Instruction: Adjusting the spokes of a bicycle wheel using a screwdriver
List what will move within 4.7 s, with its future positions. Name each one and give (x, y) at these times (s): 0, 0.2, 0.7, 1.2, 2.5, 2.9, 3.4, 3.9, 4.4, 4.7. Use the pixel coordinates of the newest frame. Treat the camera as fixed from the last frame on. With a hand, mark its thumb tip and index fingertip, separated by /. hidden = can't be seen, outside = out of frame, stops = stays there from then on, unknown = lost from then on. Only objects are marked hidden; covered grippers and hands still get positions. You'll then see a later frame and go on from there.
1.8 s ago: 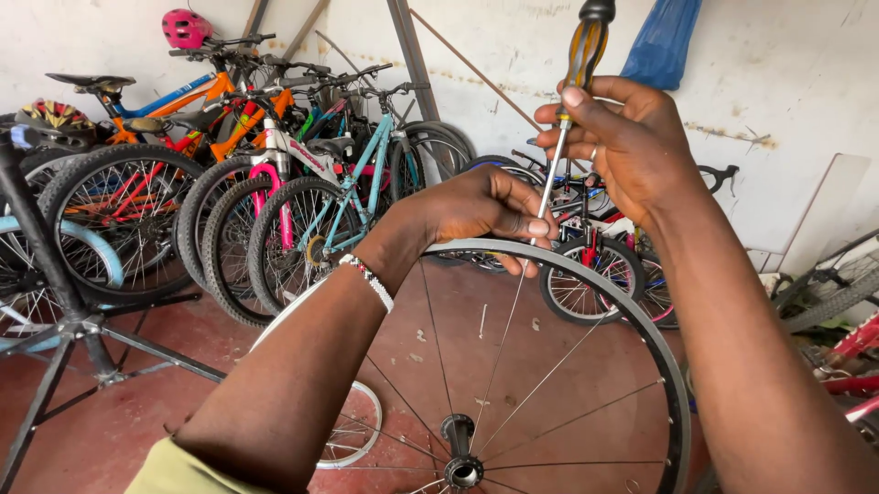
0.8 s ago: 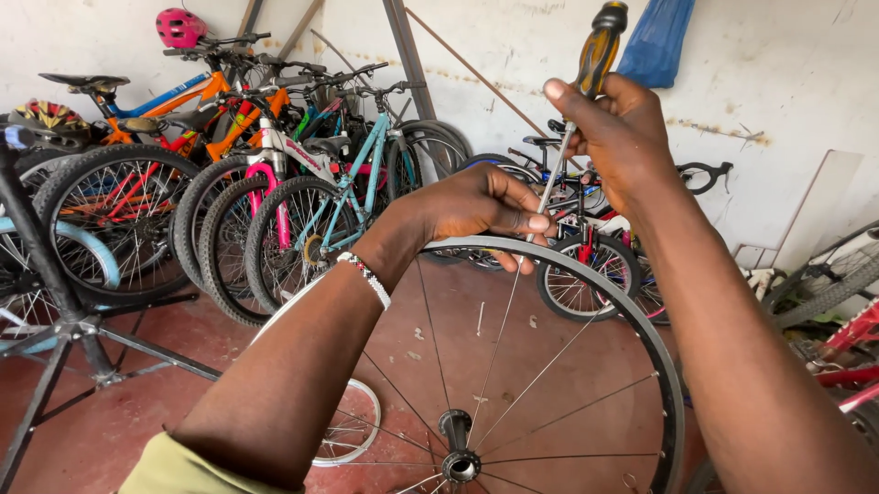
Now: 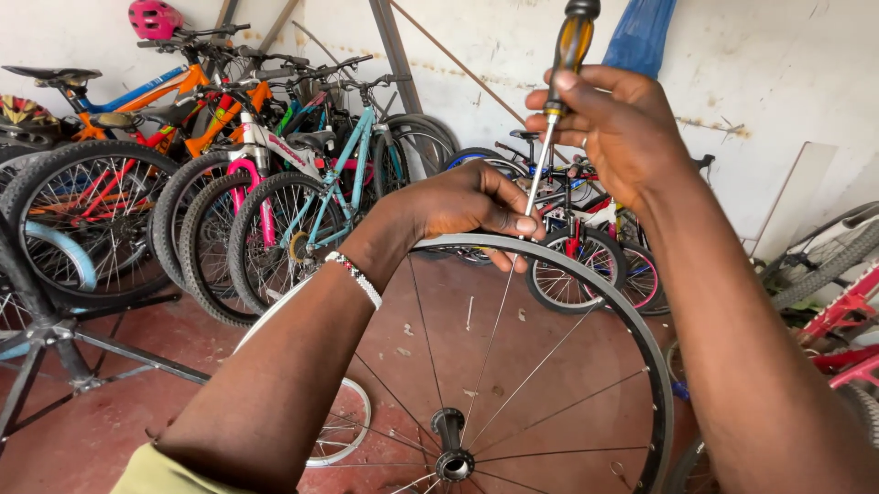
left hand: (534, 230)/(539, 237) (537, 231)/(539, 240) (535, 233)/(542, 241) (536, 229)/(540, 241) (540, 218)/(537, 212) (533, 216)/(557, 214) (537, 220)/(550, 228) (536, 221)/(545, 226) (537, 226)/(545, 233) (536, 231)/(544, 236)
right hand: (555, 82)/(547, 84) (537, 89)/(568, 93) (531, 89)/(568, 90) (544, 86)/(559, 78) (550, 91)/(561, 99) (542, 95)/(556, 87) (570, 84)/(558, 70) (569, 81)/(559, 74) (565, 82)/(559, 80) (538, 86)/(596, 89)

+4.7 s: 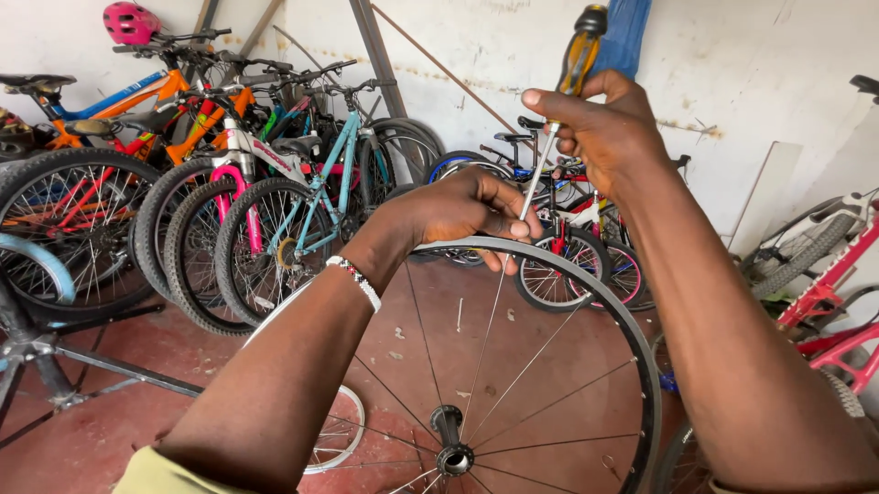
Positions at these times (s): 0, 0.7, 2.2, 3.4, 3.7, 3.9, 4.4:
black and yellow screwdriver: (556, 123) (548, 118) (550, 120) (649, 170) (669, 208) (680, 176) (599, 116)
tireless bicycle wheel with black hub: (450, 443) (451, 444) (445, 441) (424, 429) (443, 437) (464, 446) (453, 447)
left hand: (530, 233)/(537, 238) (532, 229)/(537, 236) (527, 215)/(533, 231) (471, 226)/(470, 224) (495, 241)/(479, 240) (531, 258)/(505, 250) (521, 253)/(514, 236)
right hand: (528, 96)/(583, 98) (532, 89)/(552, 80) (525, 87)/(579, 92) (690, 122)/(676, 132) (724, 179)/(698, 183) (749, 131)/(723, 135) (631, 49)/(604, 63)

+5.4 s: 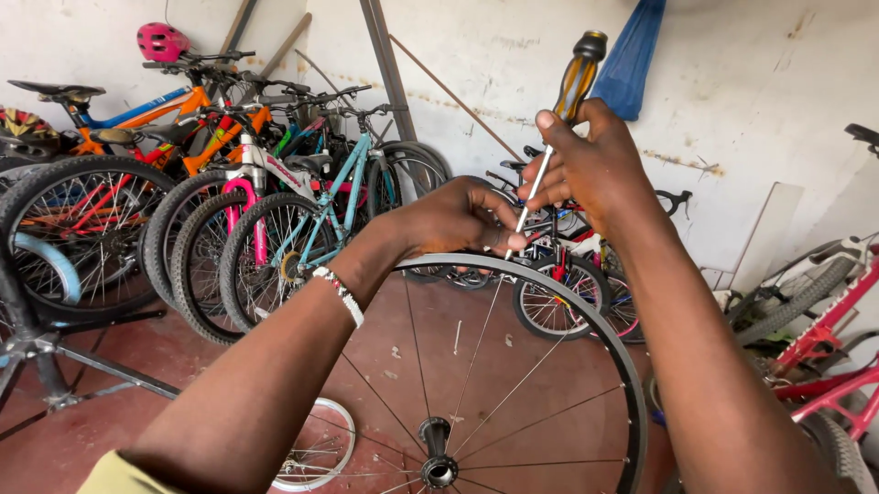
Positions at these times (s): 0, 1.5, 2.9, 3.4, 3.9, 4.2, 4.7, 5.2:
black and yellow screwdriver: (552, 144) (541, 155) (543, 157) (538, 151) (542, 151) (547, 154) (539, 151) (525, 149)
left hand: (524, 243)/(524, 234) (525, 237)/(532, 243) (520, 241)/(526, 253) (519, 241)/(511, 249) (519, 243)/(520, 251) stops
right hand: (540, 115)/(550, 126) (552, 128)/(549, 131) (541, 130)/(545, 129) (557, 91)/(611, 20) (567, 59)/(557, 47) (547, 52)/(585, 62) (544, 59)/(574, 52) (544, 59)/(535, 38)

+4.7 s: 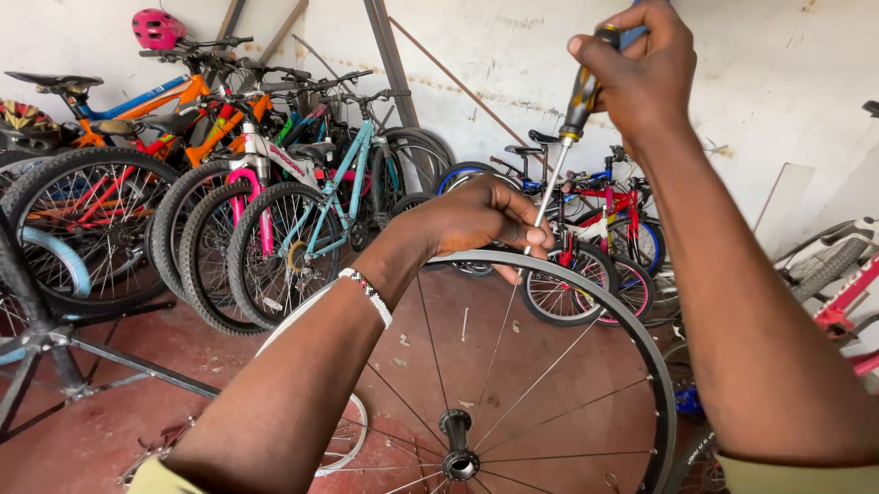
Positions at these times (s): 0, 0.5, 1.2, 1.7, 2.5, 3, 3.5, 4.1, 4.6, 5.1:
black and yellow screwdriver: (569, 139) (556, 137) (555, 132) (569, 137) (557, 137) (555, 133) (560, 135) (585, 137) (539, 210) (578, 242)
tireless bicycle wheel with black hub: (459, 446) (461, 441) (459, 433) (459, 436) (457, 436) (455, 437) (455, 437) (453, 436) (455, 442) (460, 469)
left hand: (544, 240)/(550, 246) (540, 240)/(547, 248) (546, 238)/(541, 246) (548, 239)/(552, 246) (543, 245)/(550, 248) (543, 249)/(552, 252) (540, 249)/(550, 248) (543, 250)/(542, 251) (510, 247)/(524, 261) (425, 286)/(434, 264)
right hand: (576, 39)/(609, 31) (580, 39)/(568, 15) (595, 11)/(566, 18) (590, 19)/(580, 40) (572, 23)/(566, 23) (570, 4)/(560, 24) (572, 19)/(555, 39) (613, 31)/(599, 13) (510, 196)/(526, 215) (536, 216)/(547, 236)

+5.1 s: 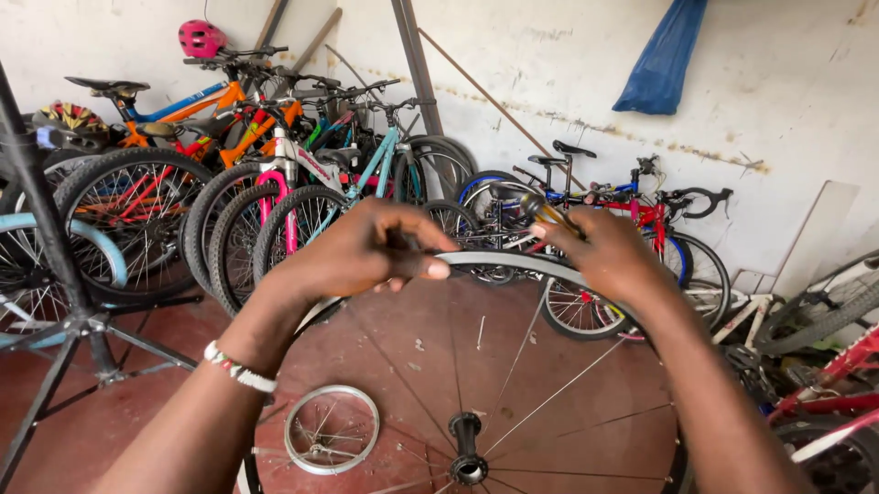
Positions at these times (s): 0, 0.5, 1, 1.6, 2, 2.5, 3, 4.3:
black and yellow screwdriver: (591, 244) (666, 155) (582, 143) stops
tireless bicycle wheel with black hub: (467, 450) (491, 442) (475, 441) stops
left hand: (441, 276)/(450, 256) (552, 241)/(551, 252) (542, 251)/(538, 259) (567, 234)/(549, 244) (564, 233)/(561, 231) (562, 227)/(569, 232) (562, 230)/(559, 236) (560, 229)/(565, 239)
right hand: (550, 218)/(560, 237) (717, 58)/(654, 100) (596, 61)/(588, 100) (597, 77)/(587, 86) (574, 80)/(594, 57) (581, 86)/(586, 96) (577, 92)/(584, 98) (579, 93)/(592, 110)

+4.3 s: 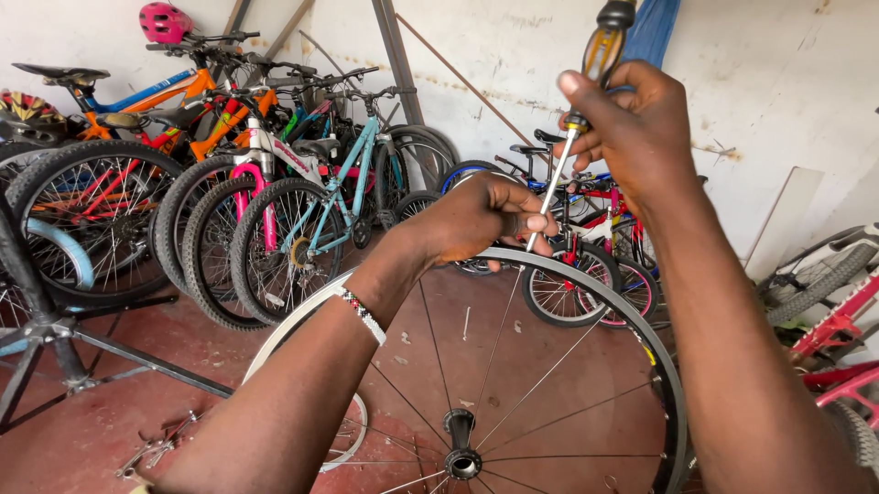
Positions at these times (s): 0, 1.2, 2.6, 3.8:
right hand: (565, 80)/(579, 97) (576, 64)/(562, 86) (571, 84)/(604, 103) (596, 64)/(626, 7)

